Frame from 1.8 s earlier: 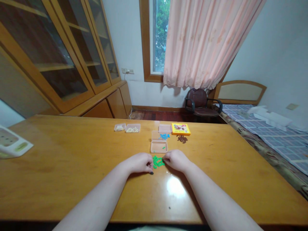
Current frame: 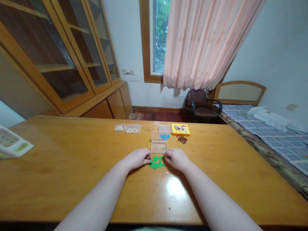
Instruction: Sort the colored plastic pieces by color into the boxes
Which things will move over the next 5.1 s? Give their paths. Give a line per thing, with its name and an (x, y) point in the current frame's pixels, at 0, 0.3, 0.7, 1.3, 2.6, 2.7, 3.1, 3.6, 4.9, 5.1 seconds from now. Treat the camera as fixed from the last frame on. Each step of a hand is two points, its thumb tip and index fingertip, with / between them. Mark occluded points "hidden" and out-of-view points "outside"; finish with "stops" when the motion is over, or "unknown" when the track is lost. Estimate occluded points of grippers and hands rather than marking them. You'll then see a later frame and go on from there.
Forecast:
left hand: (149, 162)/(150, 160) (150, 161)/(150, 160) (149, 162)/(151, 158) (151, 161)/(151, 159) (151, 159)/(153, 158) (152, 158)/(153, 159) (153, 153)/(153, 154) (152, 164)/(152, 160) (149, 163)/(150, 159) (148, 166)/(149, 164)
right hand: (165, 157)/(166, 159) (164, 161)/(165, 161) (163, 159)/(163, 159) (165, 153)/(164, 154) (163, 158)/(162, 159) (163, 159)/(161, 159) (165, 157)/(166, 158) (167, 160)/(167, 162) (164, 168)/(167, 166) (165, 166)/(166, 165)

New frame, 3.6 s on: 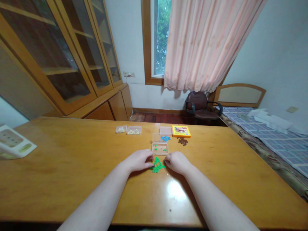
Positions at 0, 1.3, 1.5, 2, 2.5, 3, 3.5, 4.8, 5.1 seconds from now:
left hand: (152, 166)/(153, 161) (150, 164)/(151, 160) (148, 167)/(149, 165) (153, 151)/(154, 150) (155, 159)/(154, 160) (154, 152)/(154, 152) (153, 170)/(153, 166) (154, 164)/(154, 165) (153, 165)/(154, 166)
right hand: (167, 161)/(168, 164) (165, 169)/(167, 167) (165, 167)/(166, 167) (166, 165)/(164, 165) (166, 162)/(164, 164) (168, 159)/(166, 159) (168, 158)/(168, 160) (168, 153)/(166, 150) (163, 168)/(161, 167)

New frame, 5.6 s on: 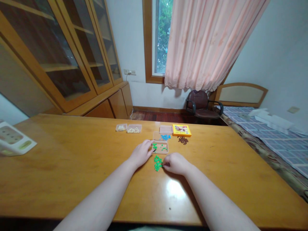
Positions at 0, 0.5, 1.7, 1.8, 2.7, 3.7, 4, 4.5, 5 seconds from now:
left hand: (153, 149)/(156, 143) (154, 162)/(157, 160) (154, 161)/(154, 161) (154, 157)/(155, 157) (155, 159)/(158, 159) (155, 162)/(156, 161) (155, 161)/(156, 162) (154, 162)/(155, 161) (154, 161)/(155, 159)
right hand: (165, 166)/(163, 167) (166, 167)/(163, 168) (165, 153)/(163, 150) (164, 156)/(162, 155) (163, 156)/(162, 157) (161, 164)/(160, 164) (164, 156)/(162, 156) (163, 163)/(161, 163) (164, 158)/(162, 159)

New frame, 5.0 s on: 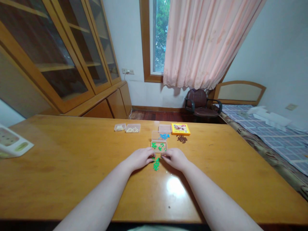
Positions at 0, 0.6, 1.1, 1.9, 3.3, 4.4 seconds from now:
left hand: (153, 161)/(154, 158) (152, 158)/(152, 160) (153, 155)/(153, 154) (152, 153)/(152, 153) (147, 145)/(147, 142) (151, 146)/(153, 142)
right hand: (163, 157)/(162, 158) (161, 165)/(158, 165) (160, 168)/(158, 169) (160, 169)/(158, 169) (161, 170)/(159, 171) (163, 169)/(163, 170)

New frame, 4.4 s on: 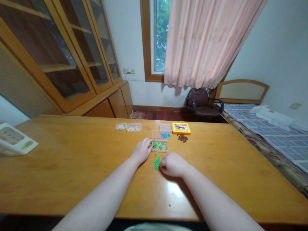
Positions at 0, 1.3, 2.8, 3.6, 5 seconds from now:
left hand: (151, 145)/(154, 141) (155, 153)/(156, 152) (153, 159)/(154, 160) (155, 160)/(154, 157) (154, 152)/(155, 151)
right hand: (163, 168)/(164, 169) (163, 159)/(163, 160) (165, 150)/(165, 151) (163, 165)/(161, 167) (159, 166)/(156, 165)

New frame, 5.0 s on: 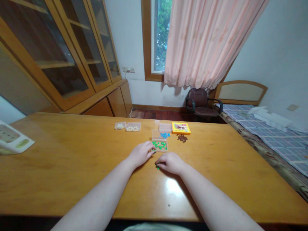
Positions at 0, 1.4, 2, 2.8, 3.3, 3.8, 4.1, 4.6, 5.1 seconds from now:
left hand: (154, 151)/(155, 151) (155, 157)/(156, 159) (156, 152)/(156, 151) (158, 161)/(157, 160) (157, 156)/(156, 156) (151, 155)/(149, 154) (143, 174)/(141, 163) (138, 171)/(130, 169) (139, 170)/(141, 170)
right hand: (158, 165)/(155, 165) (163, 159)/(161, 159) (163, 158)/(162, 160) (167, 148)/(166, 145) (161, 169)/(158, 169) (161, 165)/(159, 166) (168, 146)/(166, 144) (168, 147)/(166, 147) (167, 148)/(165, 149)

